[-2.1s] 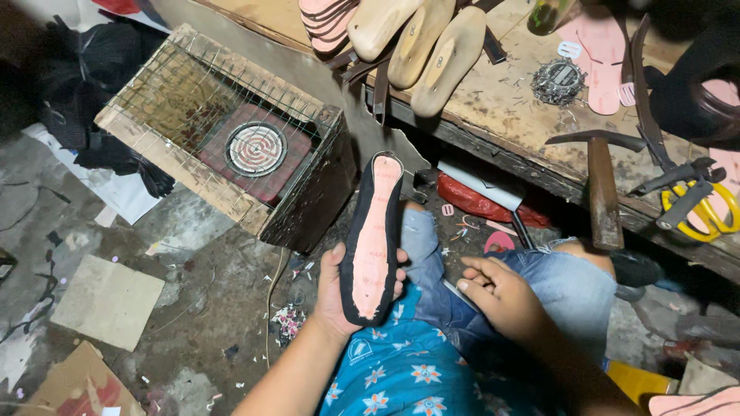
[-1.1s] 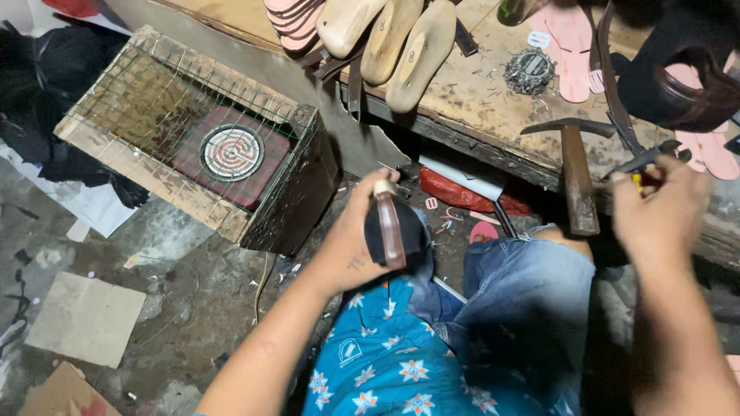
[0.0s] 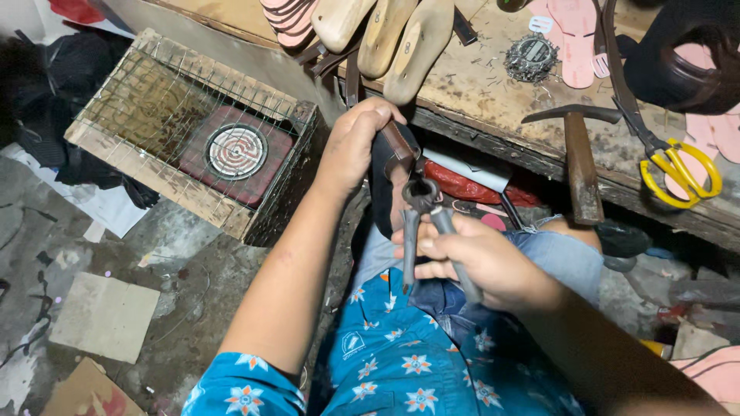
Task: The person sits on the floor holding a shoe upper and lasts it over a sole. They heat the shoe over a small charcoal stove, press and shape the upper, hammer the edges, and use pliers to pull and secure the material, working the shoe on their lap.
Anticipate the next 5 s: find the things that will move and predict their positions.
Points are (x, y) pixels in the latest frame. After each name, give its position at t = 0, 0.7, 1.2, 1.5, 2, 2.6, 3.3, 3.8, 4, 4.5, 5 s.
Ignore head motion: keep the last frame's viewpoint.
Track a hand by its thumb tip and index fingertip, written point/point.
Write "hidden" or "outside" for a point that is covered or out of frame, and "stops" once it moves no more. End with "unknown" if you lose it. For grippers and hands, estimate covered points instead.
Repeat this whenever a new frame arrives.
black shoe with pink insole on a wooden last: (393, 179) (409, 186) (405, 194) (395, 181) (358, 188) (410, 266) (413, 266) (412, 268) (414, 268) (414, 270) (404, 268)
gray-handled pliers: (430, 233) (446, 235) (430, 240) (437, 198) (562, 259) (492, 251) (454, 224) (447, 222) (440, 221) (440, 232) (580, 336)
left hand: (381, 111)/(398, 123) (410, 125)/(424, 139) (406, 143)/(420, 156) (374, 108)/(391, 121) (301, 126)/(312, 130) (397, 182)/(410, 190) (407, 185)/(420, 193) (407, 186)/(417, 199) (404, 186)/(413, 199) (402, 188)/(411, 201) (372, 183)/(399, 194)
right hand: (426, 244)/(404, 229) (440, 217)/(413, 226) (413, 231)/(403, 240) (422, 212)/(417, 194) (566, 262)/(573, 249) (492, 282)/(492, 275) (456, 245)/(456, 234) (453, 244)/(457, 240) (449, 235)/(462, 234) (440, 242)/(429, 263) (562, 345)/(573, 329)

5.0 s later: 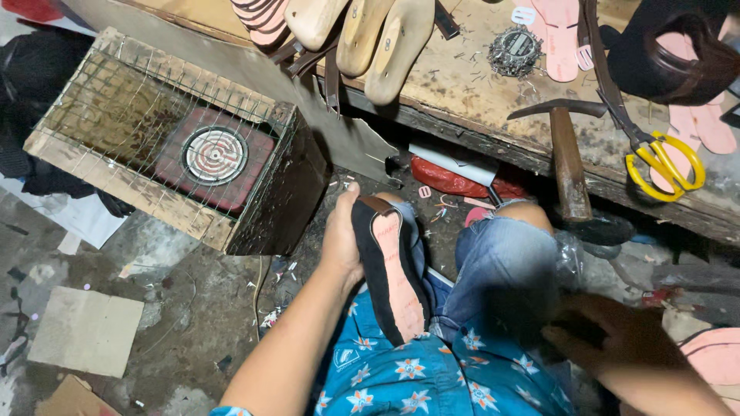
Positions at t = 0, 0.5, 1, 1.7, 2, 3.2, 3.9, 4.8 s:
black shoe with pink insole on a wooden last: (391, 270) (383, 214) (376, 217) (373, 214) (371, 213) (375, 200) (426, 232) (429, 232)
gray-handled pliers: (567, 329) (441, 285) (416, 292) (403, 259) (415, 270) (477, 82) stops
wooden-handled cobbler's hammer: (568, 154) (568, 154) (568, 154) (568, 154) (568, 154) (568, 154) (561, 144) (524, 170)
left hand: (355, 186)/(383, 196) (347, 122)/(359, 151) (358, 138)/(373, 167) (356, 143)/(374, 167) (354, 138)/(366, 159) (351, 151)/(381, 143) (350, 187)/(378, 196) (363, 191)/(384, 197)
right hand: (549, 338)/(560, 322) (456, 314)/(426, 291) (432, 303)/(375, 290) (395, 254)/(375, 266) (416, 265)/(399, 288) (401, 244)/(386, 214) (515, 204)/(537, 175) (466, 318)/(459, 310)

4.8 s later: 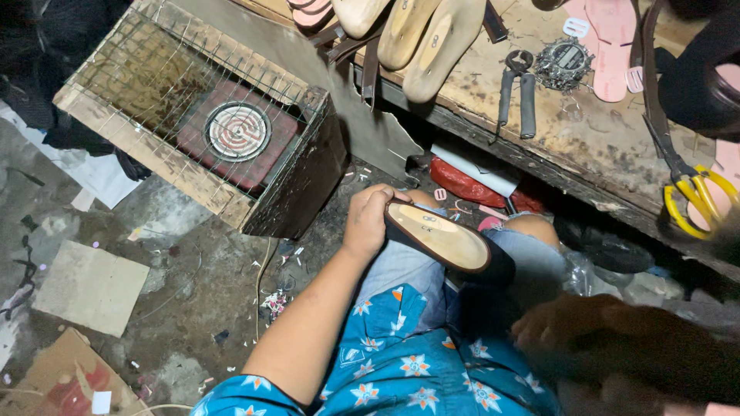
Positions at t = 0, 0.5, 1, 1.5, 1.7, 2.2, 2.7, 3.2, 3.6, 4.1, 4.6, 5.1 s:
black shoe with pink insole on a wooden last: (447, 243) (443, 240) (464, 224) (467, 261) (470, 259) (463, 248) (468, 287) (449, 290) (413, 269) (438, 263) (425, 271) (442, 284)
wooden-handled cobbler's hammer: (558, 194) (534, 208) (609, 167) (620, 173) stops
left hand: (385, 192)/(405, 201) (378, 199)/(387, 191) (480, 248)/(465, 201) (493, 300)/(482, 232) (493, 311)/(479, 239) (492, 320)/(458, 224) (491, 323)/(475, 266) (448, 256)/(464, 251) (389, 185)/(430, 223) (400, 209)/(427, 201) (442, 253)/(436, 191) (463, 272)/(462, 210)
right hand: (485, 343)/(476, 333) (521, 251)/(548, 235) (589, 198)/(626, 185) (545, 222)/(551, 193) (510, 237)/(501, 203) (498, 270)/(495, 219) (500, 293)/(476, 255) (483, 267)/(469, 248) (420, 315)/(422, 270) (469, 248)/(442, 234) (463, 238)/(463, 217) (473, 243)/(475, 240)

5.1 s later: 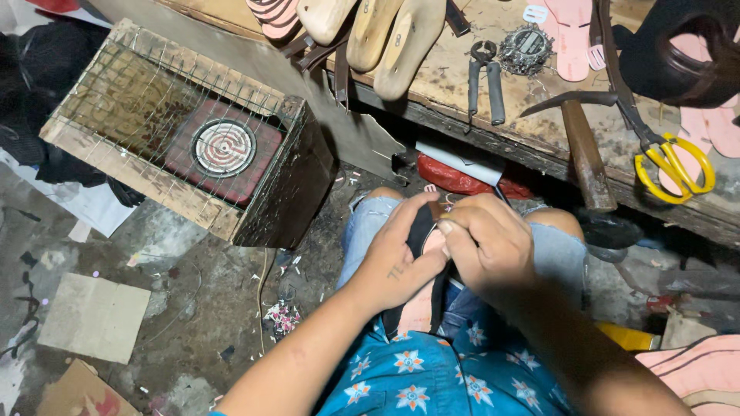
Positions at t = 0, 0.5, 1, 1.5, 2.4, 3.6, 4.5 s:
black shoe with pink insole on a wooden last: (421, 268) (421, 269) (468, 339) (472, 344) (428, 351) (406, 245) (412, 257)
left hand: (441, 255)/(434, 195) (428, 306)/(415, 200) (470, 375)/(494, 294) (488, 377)/(505, 315) (425, 377)/(456, 289) (399, 267)/(419, 213) (405, 227)/(426, 216)
right hand: (446, 225)/(447, 222) (469, 255)/(443, 220) (473, 326)/(481, 324) (461, 326)/(494, 327) (459, 361)/(430, 322) (447, 247)/(439, 205) (433, 280)/(437, 214)

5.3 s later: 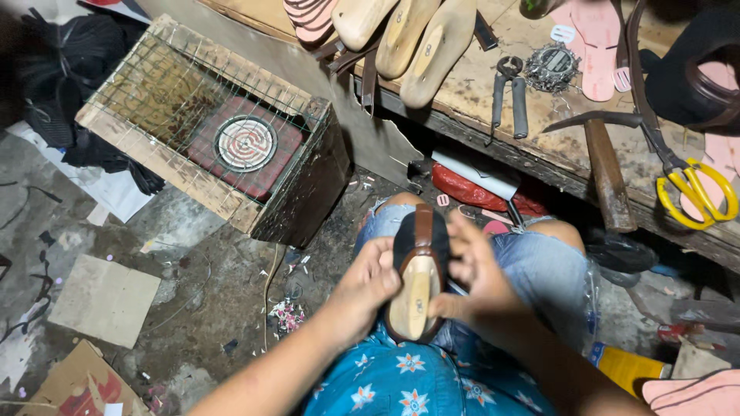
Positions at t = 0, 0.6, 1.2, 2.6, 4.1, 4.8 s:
black shoe with pink insole on a wooden last: (417, 274) (287, 228) (223, 220) (231, 152) (358, 192) (373, 205)
gray-handled pliers: (509, 96) (509, 96) (509, 96) (509, 96) (549, 58) (440, 250)
left hand: (396, 271)/(412, 242) (310, 257)/(323, 229) (241, 202)/(205, 190) (232, 156)/(219, 157) (319, 157)/(351, 147) (374, 238)/(361, 147)
right hand: (435, 313)/(430, 239) (432, 269)/(424, 239) (561, 254)/(575, 246) (570, 255)/(581, 254) (547, 72)/(551, 84) (470, 256)/(438, 223)

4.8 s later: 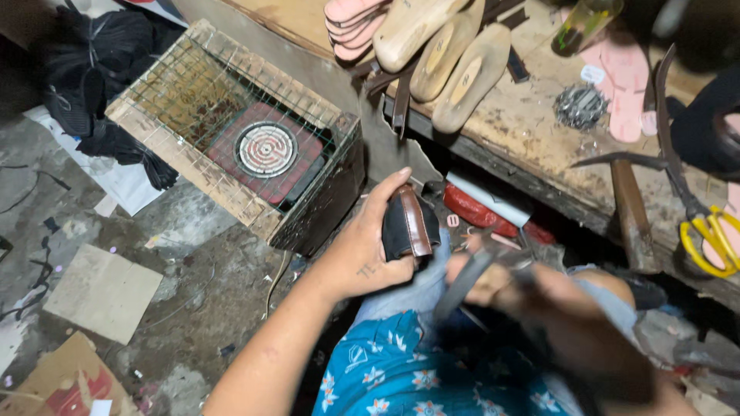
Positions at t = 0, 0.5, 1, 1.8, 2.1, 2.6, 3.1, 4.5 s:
black shoe with pink insole on a wooden last: (409, 228) (425, 248) (402, 230) (378, 238) (383, 247) (389, 251) (386, 253) (369, 249)
gray-handled pliers: (472, 277) (465, 302) (430, 275) (408, 280) (408, 301) (417, 272) (407, 279) (390, 273)
left hand: (406, 260)/(403, 171) (420, 284)/(420, 201) (411, 262)/(390, 183) (381, 253)/(392, 210) (386, 263)/(397, 220) (386, 255)/(395, 217) (383, 261)/(383, 226) (365, 260)/(364, 226)
right hand: (504, 286)/(470, 250) (461, 328)/(454, 283) (425, 291)/(434, 267) (411, 302)/(399, 276) (410, 313)/(388, 300) (410, 287)/(417, 265) (408, 291)/(414, 269) (386, 296)/(392, 275)

